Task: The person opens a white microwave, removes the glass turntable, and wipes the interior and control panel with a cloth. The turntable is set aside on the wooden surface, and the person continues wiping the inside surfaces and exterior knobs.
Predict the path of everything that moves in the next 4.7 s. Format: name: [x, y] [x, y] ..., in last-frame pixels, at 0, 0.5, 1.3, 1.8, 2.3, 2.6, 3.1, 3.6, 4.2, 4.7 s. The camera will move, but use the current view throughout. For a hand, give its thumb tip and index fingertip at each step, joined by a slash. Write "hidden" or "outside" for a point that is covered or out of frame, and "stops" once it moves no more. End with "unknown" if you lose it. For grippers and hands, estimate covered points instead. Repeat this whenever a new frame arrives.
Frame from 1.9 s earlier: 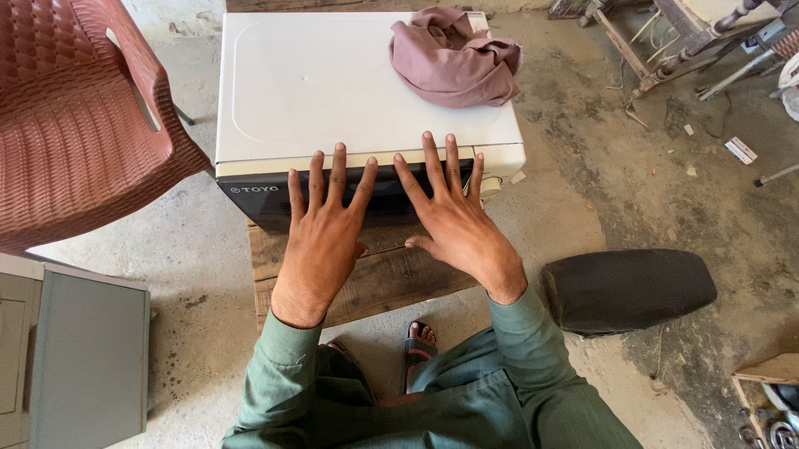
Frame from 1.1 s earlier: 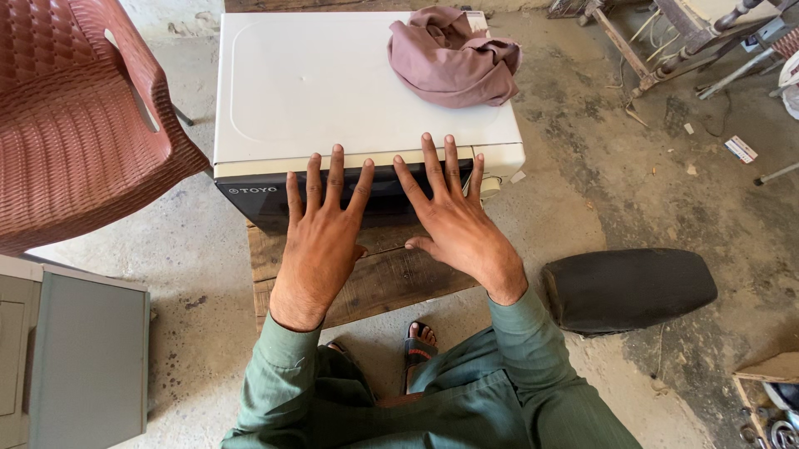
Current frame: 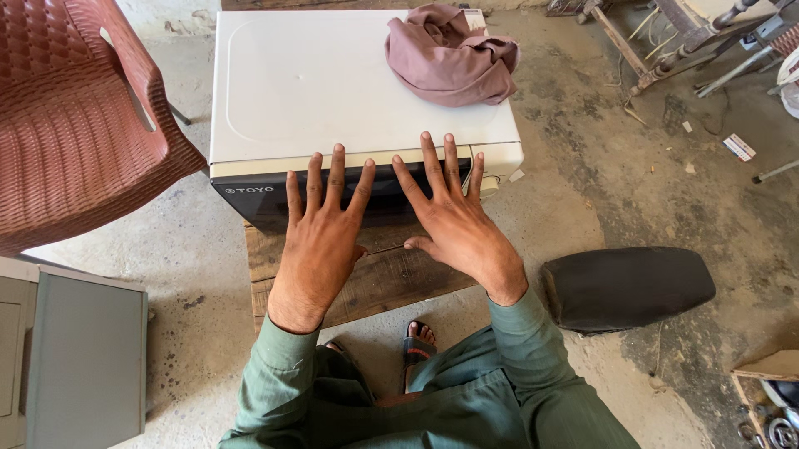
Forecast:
mauve cloth: [449, 56] [449, 56] [449, 56] [386, 97] [407, 267] [464, 235] [453, 226] [453, 235] [441, 244] [432, 250]
black microwave door with cream edge: [342, 196] [342, 196] [342, 196] [342, 196] [342, 196] [342, 196] [326, 179] [323, 202] [313, 238] [302, 270]
left hand: [363, 256]/[371, 163] [362, 254]/[373, 162] [383, 202]/[394, 180] [379, 215]/[391, 192] [395, 232]/[408, 213] [422, 195]/[437, 170] [454, 211]/[438, 141] [453, 233]/[438, 180] [433, 309]/[419, 274] [370, 386]/[368, 358]
right hand: [405, 249]/[397, 162] [405, 249]/[397, 162] [431, 92]/[482, 20] [352, 139]/[363, 91] [388, 274]/[392, 251] [461, 217]/[496, 192] [448, 203]/[462, 191] [454, 204]/[459, 200] [442, 222]/[470, 207] [435, 229]/[459, 211]

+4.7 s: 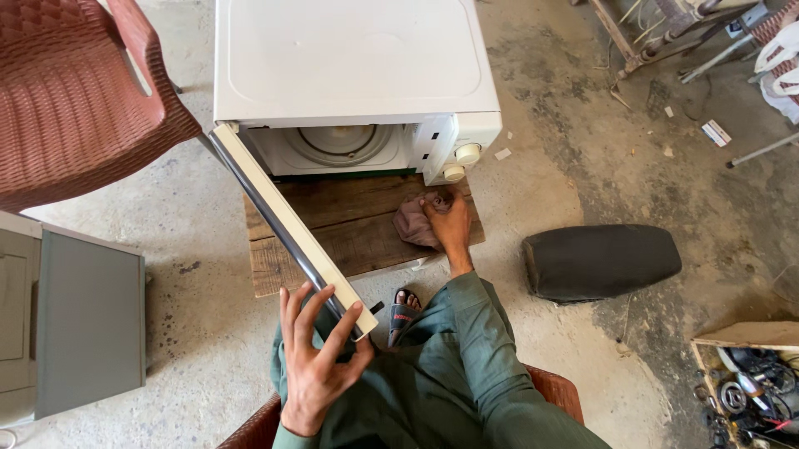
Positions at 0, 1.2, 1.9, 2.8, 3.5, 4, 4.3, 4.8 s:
mauve cloth: [418, 221] [377, 215] [353, 206] [374, 169] [369, 196] [357, 165] [359, 170] [376, 214]
black microwave door with cream edge: [295, 234] [241, 256] [220, 255] stops
left hand: [357, 336]/[357, 308] [203, 403]/[204, 373] [315, 266]/[322, 250] [368, 172]/[372, 162] [320, 152]/[300, 129] [320, 150]/[286, 136] [311, 149]/[286, 135] [284, 167]/[266, 155]
right hand: [422, 202]/[446, 187] [385, 193]/[387, 186] [349, 220]/[355, 189] [375, 185]/[369, 167] [378, 156]/[382, 144] [375, 133]/[367, 138] [376, 141]/[374, 132] [385, 173]/[380, 172]

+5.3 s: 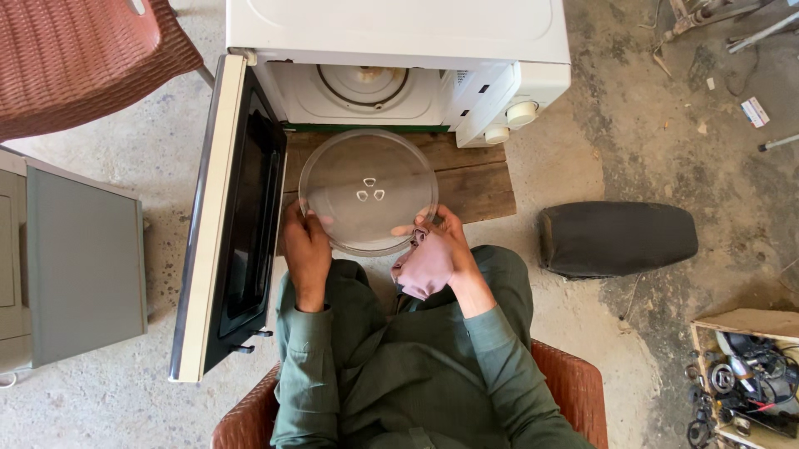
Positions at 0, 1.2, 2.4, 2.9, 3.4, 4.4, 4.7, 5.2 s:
mauve cloth: [424, 263] [419, 244] [426, 182] [432, 183] [428, 185] [444, 175] [431, 140] [434, 129]
round glass turntable plate: [368, 192] [363, 181] stops
turntable roller ring: [362, 77] [362, 77] [366, 76] [384, 116] [367, 173] stops
left hand: [309, 209]/[302, 196] [317, 202]/[300, 193] [385, 110]/[384, 101] [405, 136]/[405, 131] [393, 206]/[391, 203] [437, 196]/[413, 157] [436, 150]/[434, 131] [370, 129]/[369, 127]
right hand: [419, 220]/[422, 213] [406, 197]/[425, 218] [434, 133]/[437, 154] [438, 135]/[438, 154] [436, 137]/[438, 154] [481, 135]/[459, 138] [443, 168]/[438, 135] [450, 152]/[441, 128]

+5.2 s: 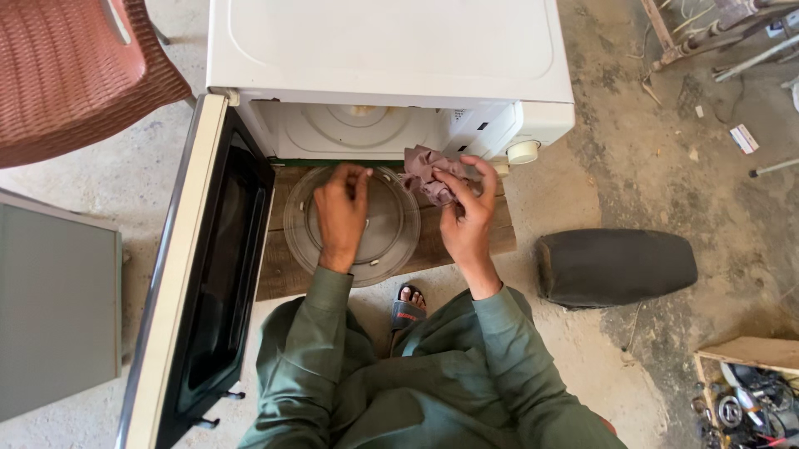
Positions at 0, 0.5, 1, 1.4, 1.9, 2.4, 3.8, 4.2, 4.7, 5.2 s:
mauve cloth: [432, 175] [391, 130] [351, 130] [361, 126] [372, 123] [382, 119] hidden hidden hidden hidden
left hand: [366, 173]/[365, 171] [360, 168]/[348, 170] stops
right hand: [449, 197]/[440, 175] [415, 145]/[394, 133] [357, 144]/[340, 139] [344, 110]/[337, 103] [411, 116]/[410, 110] [389, 127]/[383, 118] [391, 110]/[400, 103] [388, 106]/[397, 105] [392, 127]/[400, 125] [408, 118]/[409, 111]

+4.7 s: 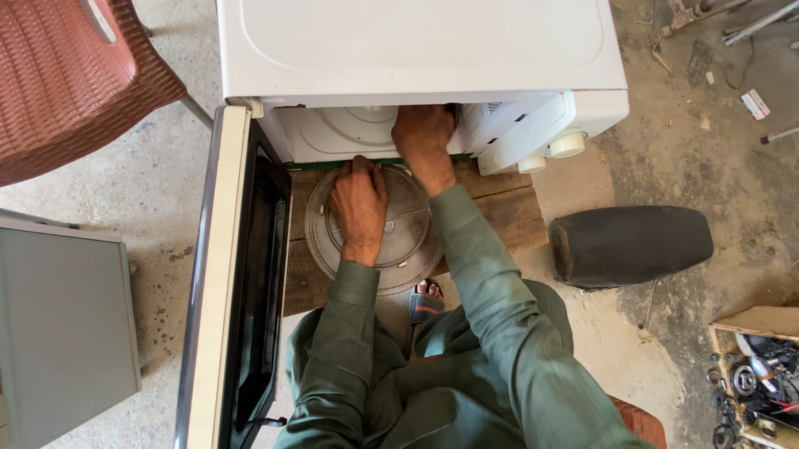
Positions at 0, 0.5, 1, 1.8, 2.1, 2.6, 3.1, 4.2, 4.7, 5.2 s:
mauve cloth: hidden hidden hidden [326, 126] [318, 131] [307, 142] hidden [360, 138] [458, 141] [447, 154]
left hand: [375, 166]/[367, 170] [375, 164]/[367, 169] [377, 165]/[369, 168] [381, 176]/[375, 183] [384, 177]/[375, 185] [381, 177]/[368, 176] [375, 185]/[371, 178] [385, 174]/[375, 166] [379, 170]/[370, 170] [384, 169]/[375, 173]
right hand: [400, 117]/[408, 115] [413, 104]/[413, 96] [354, 91]/[340, 73] [380, 83]/[340, 76] [344, 96]/[326, 94] [301, 131]/[292, 109] [304, 82]/[303, 81] [407, 98]/[365, 92] [490, 117]/[454, 97] [486, 146]/[460, 131]

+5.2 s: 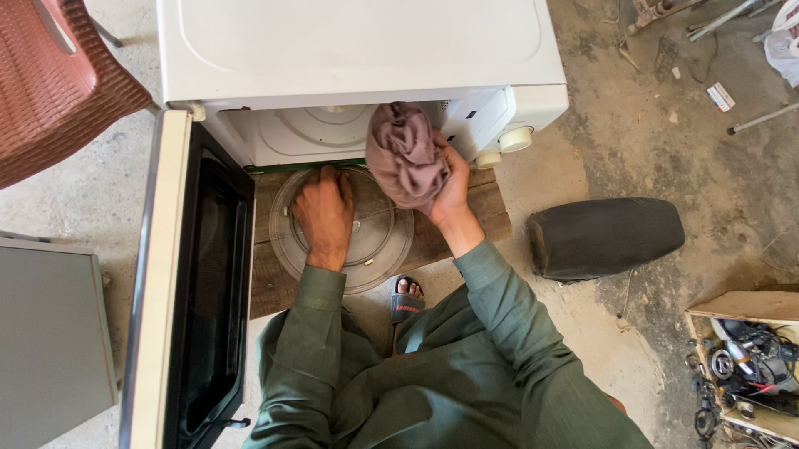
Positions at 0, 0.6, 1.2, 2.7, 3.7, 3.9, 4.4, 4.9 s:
mauve cloth: [404, 155] [397, 165] [514, 95] [444, 159] [443, 156] [460, 145] [491, 107] [440, 162]
left hand: [343, 172]/[335, 176] [390, 194]/[395, 158] [523, 146]/[505, 109] [446, 169]/[447, 157] [449, 172]/[447, 156] [467, 176]/[460, 145] [490, 133]/[491, 115] [441, 178]/[445, 157]
right hand: [440, 146]/[416, 133] [464, 180]/[462, 168] [532, 146]/[535, 115] [533, 141]/[538, 115] stops

